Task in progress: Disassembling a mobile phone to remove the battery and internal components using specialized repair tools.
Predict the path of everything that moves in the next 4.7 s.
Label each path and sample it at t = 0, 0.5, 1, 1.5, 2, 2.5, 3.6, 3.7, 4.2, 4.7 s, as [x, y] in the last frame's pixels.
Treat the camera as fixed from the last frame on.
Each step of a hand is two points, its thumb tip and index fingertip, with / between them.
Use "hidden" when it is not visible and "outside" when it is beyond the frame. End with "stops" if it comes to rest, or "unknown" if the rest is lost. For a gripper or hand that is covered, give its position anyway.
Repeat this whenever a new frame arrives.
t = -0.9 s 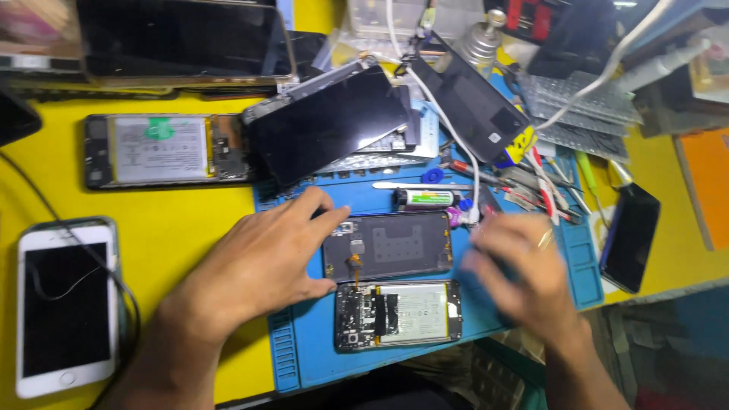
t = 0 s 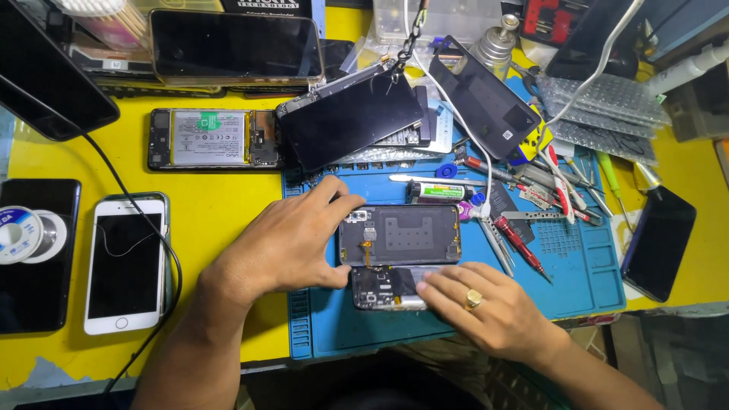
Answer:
vivo phone body with screen and battery: [408, 288] [441, 232] [438, 252] [401, 278] [406, 272] [395, 238] [409, 282] stops
blue-edged phone back cover: [400, 235] [402, 225] [388, 279] [394, 272] [402, 268] [386, 232] [417, 265] [415, 268] [416, 279] [415, 269]
left hand: [349, 276]/[361, 207] [361, 275]/[375, 188] [353, 324]/[367, 229] [349, 325]/[364, 230] [358, 320]/[361, 229] [356, 243]/[360, 195] [445, 282]/[432, 244] [439, 284]/[433, 250] [438, 288]/[436, 261] [427, 285]/[431, 248]
right hand: [439, 306]/[420, 286] [477, 228]/[470, 205] [450, 318]/[435, 223] [412, 317]/[407, 240] [411, 313]/[416, 233] [402, 276]/[415, 207] [435, 282]/[441, 258] [435, 290]/[439, 262] [434, 297]/[439, 267] [444, 288]/[445, 261]

